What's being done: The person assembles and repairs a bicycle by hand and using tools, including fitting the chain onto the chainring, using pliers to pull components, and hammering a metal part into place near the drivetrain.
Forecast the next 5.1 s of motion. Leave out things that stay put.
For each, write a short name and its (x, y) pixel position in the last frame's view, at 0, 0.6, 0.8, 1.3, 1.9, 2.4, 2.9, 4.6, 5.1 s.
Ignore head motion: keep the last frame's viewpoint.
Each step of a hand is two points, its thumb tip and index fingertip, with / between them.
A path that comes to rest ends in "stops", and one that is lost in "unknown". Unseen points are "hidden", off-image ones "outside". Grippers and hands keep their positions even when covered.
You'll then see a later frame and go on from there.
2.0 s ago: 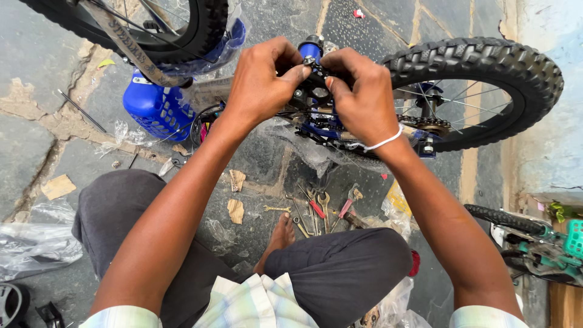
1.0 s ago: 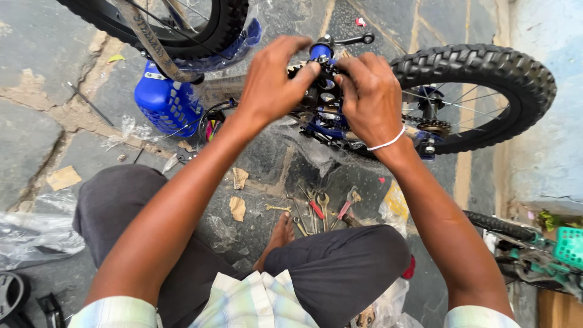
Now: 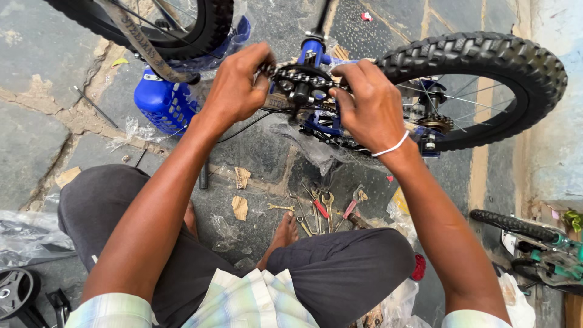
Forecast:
bicycle chain: (314, 81) (319, 87) (319, 89) (339, 102) (346, 106) (336, 115) (328, 118) hidden (355, 109)
left hand: (259, 75)/(264, 64) (269, 88)/(264, 80) (270, 96)/(273, 87) (267, 89)/(261, 83) (267, 92)/(271, 82) (274, 96)/(274, 92) (280, 153)/(277, 145) unknown
right hand: (335, 91)/(339, 72) (349, 94)/(350, 78) (353, 95)/(355, 77) (324, 121)/(328, 106) (321, 114)/(323, 121) (310, 136)/(307, 127) (312, 160)/(319, 161) (409, 219)/(408, 214) (309, 267)/(318, 265)

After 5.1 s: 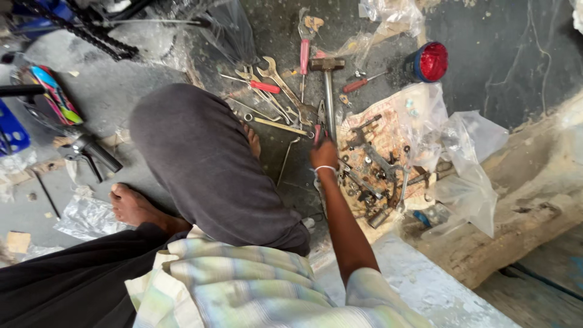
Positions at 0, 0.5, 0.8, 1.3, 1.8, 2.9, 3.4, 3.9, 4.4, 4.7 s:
pink-handled pliers: (319, 129) (349, 137) outside outside outside outside outside outside outside outside
right hand: (315, 144)/(324, 136) (346, 106)/(336, 105) (373, 87)/(364, 36) outside outside outside outside outside outside outside

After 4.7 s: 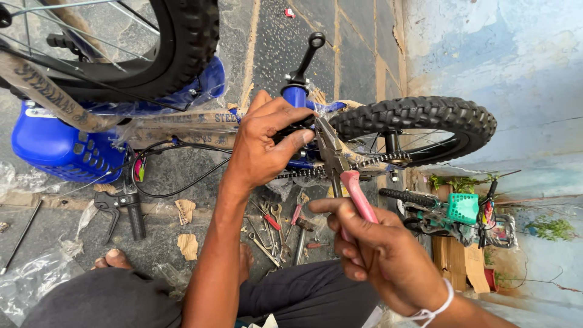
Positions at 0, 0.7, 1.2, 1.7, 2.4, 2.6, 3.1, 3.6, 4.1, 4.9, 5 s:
black chainring with crank arms: (293, 129) (293, 130) (292, 138) (273, 119) (285, 119) (289, 118) (306, 119) (295, 118) (280, 122) stops
pink-handled pliers: (343, 175) (337, 179) (327, 227) (309, 259) (296, 262) (295, 265) (314, 224) (302, 235) (287, 237) (274, 253) (267, 252)
left hand: (308, 138)/(308, 113) (308, 136)/(309, 112) (213, 117)/(221, 122) (254, 140)/(257, 137) (276, 153)/(285, 149) (268, 140)/(271, 136) (283, 142)/(285, 142) (275, 132)/(283, 147) (261, 146)/(265, 148) (258, 138)/(265, 144) (259, 139)/(263, 147)
right hand: (343, 210)/(319, 208) (331, 239)/(314, 233) (336, 260)/(314, 249) (311, 271)/(301, 271) (299, 269)/(289, 271) (299, 271)/(290, 274) (314, 240)/(300, 236) (306, 247)/(293, 246) (290, 242)/(279, 244) (276, 260)/(269, 262) (266, 261)/(259, 265)

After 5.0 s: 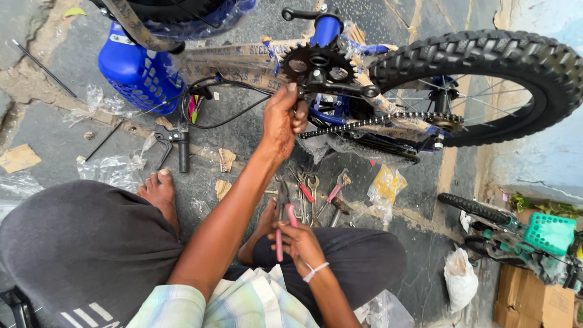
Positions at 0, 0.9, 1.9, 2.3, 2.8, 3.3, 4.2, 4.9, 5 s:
black chainring with crank arms: (317, 69) (316, 70) (318, 73) (315, 73) (314, 71) (311, 71) (286, 79) (327, 83) (335, 86)
pink-handled pliers: (285, 215) (264, 230) (263, 231) (264, 230) (262, 230) (262, 230) (260, 210) (265, 209) (266, 210)
left hand: (293, 87)/(296, 95) (288, 86)/(301, 95) (286, 89)/(301, 102) (290, 89)/(300, 100) (290, 81)/(299, 101) (294, 94)/(299, 111) (266, 133)/(261, 130) (320, 134)/(325, 104) (345, 139)/(352, 115)
right hand: (282, 223)/(275, 226) (259, 237)/(259, 236) (258, 237)/(257, 238) (257, 237)/(256, 237) (256, 237)/(255, 238) (256, 236)/(254, 236) (259, 213)/(254, 215) (265, 214)/(258, 213) (266, 213)/(258, 214)

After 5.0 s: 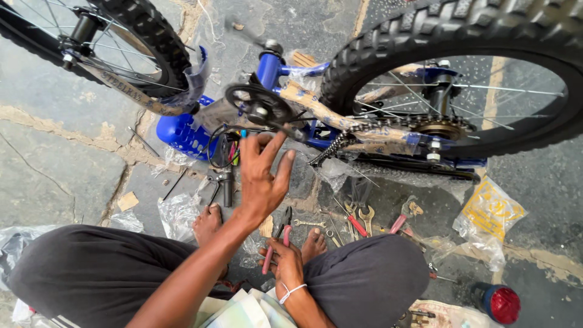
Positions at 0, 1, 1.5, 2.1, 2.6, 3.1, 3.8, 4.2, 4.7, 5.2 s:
black chainring with crank arms: (259, 106) hidden hidden (252, 71) (252, 71) (252, 71) (200, 117) (171, 97) (165, 78) (193, 103)
pink-handled pliers: (280, 237) (192, 202) stops
metal-handled hammer: hidden hidden (404, 277) (450, 287) (366, 289) (379, 284) (407, 275) (433, 271) (293, 166) (284, 180)
left hand: (291, 154)/(284, 129) (219, 307)/(222, 308) (212, 275)/(216, 265) (162, 214)/(153, 196) (154, 251)/(150, 218) (178, 221)/(179, 207) (240, 171)/(242, 181) (199, 150)/(199, 160) (209, 147)/(222, 154) (210, 153)/(205, 153)
right hand: (273, 240)/(268, 241) (241, 226)/(245, 214) (382, 282)/(397, 283) (424, 311)/(425, 302) (389, 324)/(409, 296) (377, 269)/(393, 257) (414, 312)/(451, 314) (447, 319)/outside (330, 245)/(359, 271) (320, 263)/(365, 290)

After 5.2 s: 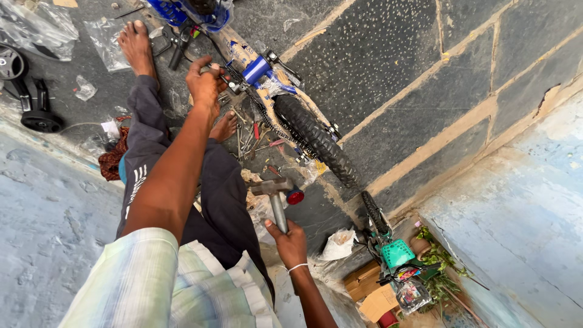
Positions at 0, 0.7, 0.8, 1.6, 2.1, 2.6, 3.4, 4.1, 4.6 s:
black chainring with crank arms: (241, 80) (246, 93) (245, 91) (232, 94) (222, 94) (221, 95) (231, 97) stops
metal-handled hammer: (279, 212) (256, 178) (252, 200) (278, 137) (270, 129) (267, 129) (270, 131) (288, 132) (277, 224)
left hand: (216, 68)/(208, 57) (225, 76)/(224, 70) (225, 82)/(225, 76) (221, 103)/(234, 106) (196, 88)/(195, 80) (194, 105)/(203, 100) (225, 97)/(232, 101) (232, 99)/(236, 103) (203, 91)/(204, 87)
right hand: (265, 221)/(275, 236) (255, 190)/(266, 184) (251, 212)/(258, 203) (273, 155)/(290, 134) (272, 151)/(282, 124) (272, 151)/(280, 125) (274, 153)/(283, 126) (282, 142)/(293, 119) (272, 236)/(284, 215)

